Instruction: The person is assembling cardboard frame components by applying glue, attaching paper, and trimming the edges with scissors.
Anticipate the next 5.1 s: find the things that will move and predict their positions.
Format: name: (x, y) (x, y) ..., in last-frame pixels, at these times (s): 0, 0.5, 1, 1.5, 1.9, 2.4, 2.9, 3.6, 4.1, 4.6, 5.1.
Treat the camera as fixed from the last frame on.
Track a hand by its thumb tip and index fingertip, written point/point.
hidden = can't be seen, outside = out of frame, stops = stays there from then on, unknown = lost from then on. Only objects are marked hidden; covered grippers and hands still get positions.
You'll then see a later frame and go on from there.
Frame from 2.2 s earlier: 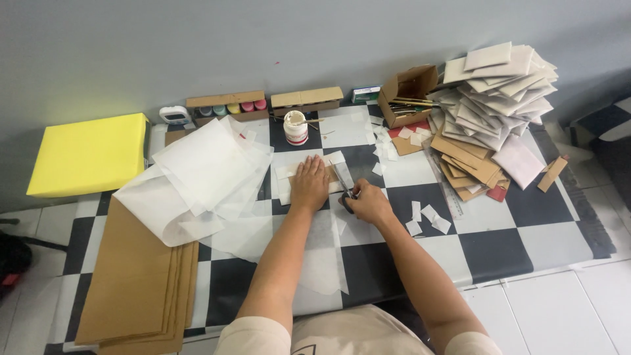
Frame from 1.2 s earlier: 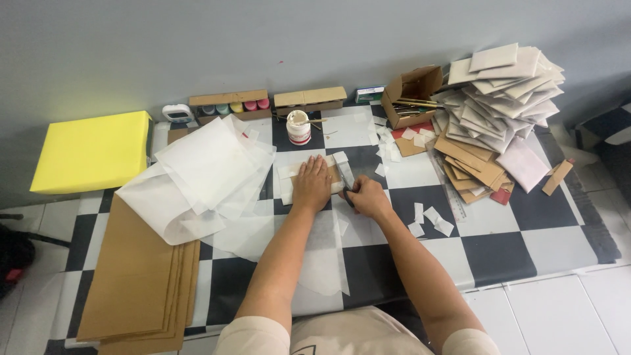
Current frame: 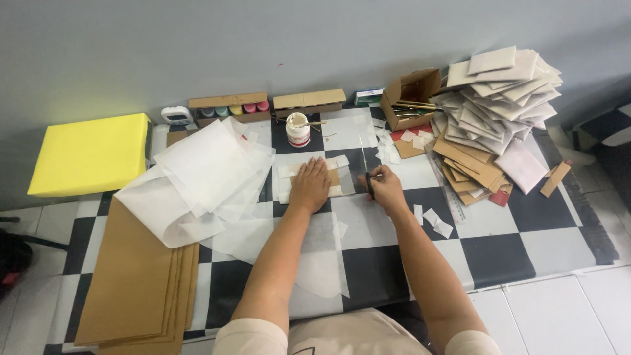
black-handled scissors: (367, 172) (372, 184) (354, 190) (359, 194) (363, 196) (374, 192) (384, 191) (387, 192) (403, 169) (396, 163) (379, 172)
cardboard piece with white paper border: (314, 180) (314, 181) (320, 183) (333, 198) (338, 204) (342, 195) (348, 196) (347, 195) (354, 162) (354, 171) (361, 198)
left hand: (329, 179)/(325, 166) (329, 180)/(328, 168) (329, 170)/(327, 171) (329, 175)/(325, 170) (330, 187)/(327, 179) (339, 175)/(345, 158) (349, 182)/(362, 165) (343, 178)/(359, 163) (334, 161)/(331, 150) (333, 168)/(331, 157) (355, 184)/(362, 186)
right hand: (359, 180)/(369, 177) (376, 200)/(377, 185) (357, 208)/(363, 196) (364, 214)/(367, 199) (367, 216)/(371, 201) (382, 210)/(382, 189) (390, 205)/(390, 185) (393, 205)/(390, 189) (381, 188)/(391, 174) (371, 183)/(385, 169) (361, 193)/(373, 171)

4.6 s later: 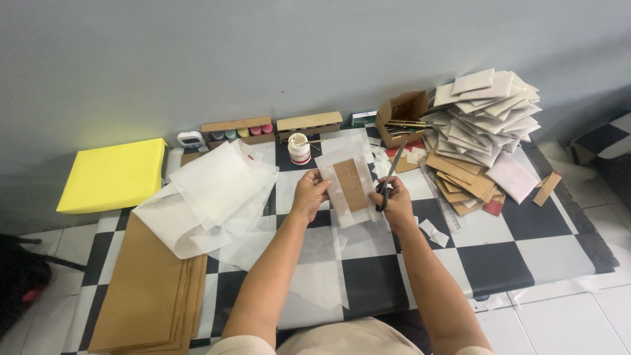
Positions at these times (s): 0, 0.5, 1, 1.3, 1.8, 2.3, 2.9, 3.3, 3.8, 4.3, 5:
black-handled scissors: (388, 176) (373, 184) (381, 200) (376, 201) (377, 199) (384, 187) (390, 172) (388, 175) (376, 206) (365, 206) (369, 204)
cardboard piece with white paper border: (350, 184) (357, 209) (334, 195) (337, 203) (349, 203) (336, 214) (348, 172) (346, 170) (309, 155) (309, 157) (314, 158)
left hand: (331, 182)/(328, 172) (350, 195)/(357, 197) (328, 185)/(333, 170) (335, 191)/(344, 175) (346, 190)/(355, 177) (336, 199)/(345, 195) (330, 176)/(300, 158) (336, 183)/(337, 178) (304, 170)/(303, 164) (305, 171)/(301, 164) (309, 173)/(307, 165)
right hand: (366, 194)/(379, 182) (357, 204)/(367, 183) (380, 221)/(382, 196) (380, 219)/(381, 199) (384, 217)/(393, 202) (368, 208)/(377, 184) (367, 186)/(381, 177) (363, 189)/(375, 179) (388, 229)/(364, 220) (376, 225)/(353, 219) (375, 223)/(361, 218)

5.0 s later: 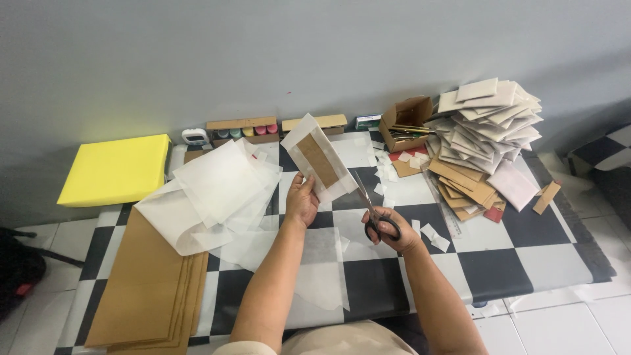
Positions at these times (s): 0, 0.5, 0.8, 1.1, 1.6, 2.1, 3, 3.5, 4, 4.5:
black-handled scissors: (371, 207) (370, 208) (370, 209) (362, 209) (360, 206) (359, 203) (363, 201) (365, 201) (359, 202) (356, 203)
cardboard piece with white paper border: (317, 160) (317, 161) (317, 161) (308, 156) (304, 153) (317, 152) (314, 153) (316, 152) (305, 163) (311, 164)
left hand: (312, 175)/(310, 167) (313, 175)/(310, 167) (312, 174)/(310, 166) (306, 170)/(304, 165) (310, 169)/(302, 161) (319, 175)/(317, 172) (321, 172)/(312, 168) (324, 172)/(315, 167) (327, 173)/(318, 170) (337, 176)/(326, 170)
right hand: (377, 226)/(362, 221) (375, 226)/(366, 224) (373, 226)/(366, 225) (356, 234)/(365, 213) (365, 222)/(367, 201) (364, 217)/(365, 198) (370, 210)/(365, 196) (376, 210)/(371, 199) (354, 216)/(363, 201) (346, 218)/(357, 203)

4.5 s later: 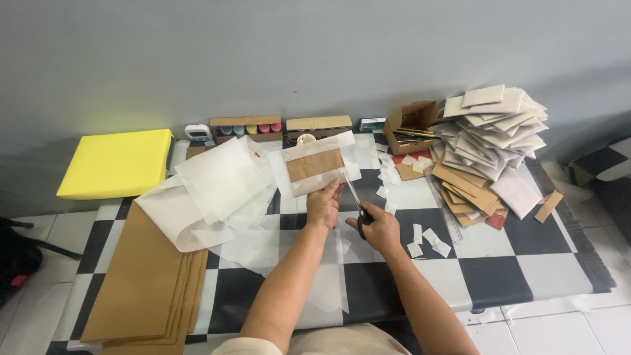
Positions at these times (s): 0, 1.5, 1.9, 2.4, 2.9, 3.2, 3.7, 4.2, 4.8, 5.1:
black-handled scissors: (359, 205) (399, 186) (392, 196) (380, 211) (384, 209) (385, 208) (385, 210) (384, 212) (401, 205) (395, 207)
cardboard piece with white paper border: (314, 165) (358, 194) (348, 206) (345, 206) (355, 209) (355, 211) (355, 212) (354, 214) (338, 205) (327, 196)
left hand: (340, 177)/(330, 171) (358, 183)/(358, 181) (350, 186)/(352, 187) (353, 193)/(357, 185) (363, 200)/(369, 192) (366, 200)/(370, 193) (363, 201)/(371, 194) (363, 201)/(367, 194) (349, 194)/(354, 187) (328, 192)/(330, 182)
right hand: (348, 220)/(359, 206) (372, 201)/(387, 187) (372, 211)/(382, 197) (375, 228)/(385, 208) (382, 222)/(397, 206) (384, 217)/(402, 206) (381, 221)/(396, 208) (390, 218)/(393, 213) (401, 221)/(408, 204) (405, 227)/(406, 209)

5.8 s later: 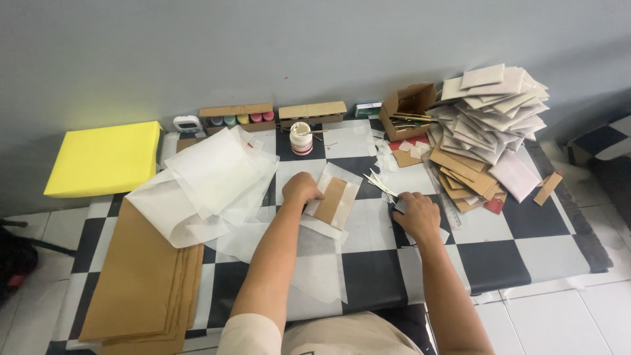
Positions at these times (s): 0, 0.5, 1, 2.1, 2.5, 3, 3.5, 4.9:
black-handled scissors: (388, 193) (385, 188) (371, 208) (361, 203) (361, 203) (362, 203) (364, 204) (380, 188)
cardboard piece with white paper border: (331, 199) (316, 142) (320, 134) (328, 132) (330, 133) (332, 132) (334, 132) (324, 135)
left hand: (320, 200)/(312, 189) (310, 155)/(304, 151) (309, 141)/(309, 142) (312, 141)/(316, 136) (313, 141)/(317, 135) (316, 139)/(319, 138) (316, 140)/(319, 141) (310, 142)/(311, 135)
right hand: (396, 215)/(401, 197) (395, 207)/(398, 195) (373, 228)/(366, 211) (364, 226)/(362, 211) (365, 228)/(362, 212) (366, 227)/(363, 211) (365, 228)/(364, 212) (363, 210)/(371, 189)

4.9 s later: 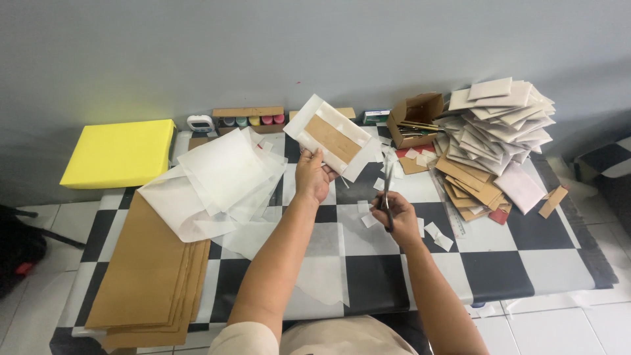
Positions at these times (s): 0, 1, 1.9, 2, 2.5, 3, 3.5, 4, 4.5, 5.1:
black-handled scissors: (385, 193) (375, 182) (383, 196) stops
cardboard piece with white paper border: (332, 139) (330, 144) (328, 147) (328, 147) (328, 146) (329, 145) (330, 147) (331, 149) (334, 151) (337, 152)
left hand: (319, 146)/(320, 139) (323, 155)/(319, 148) (317, 157)/(316, 142) (317, 155)/(316, 142) (317, 154)/(317, 141) (316, 153)/(316, 140) (319, 155)/(318, 143) (321, 156)/(319, 143) (324, 159)/(321, 146) (328, 162)/(325, 149)
right hand: (368, 214)/(377, 194) (359, 193)/(369, 186) (374, 215)/(381, 198) stops

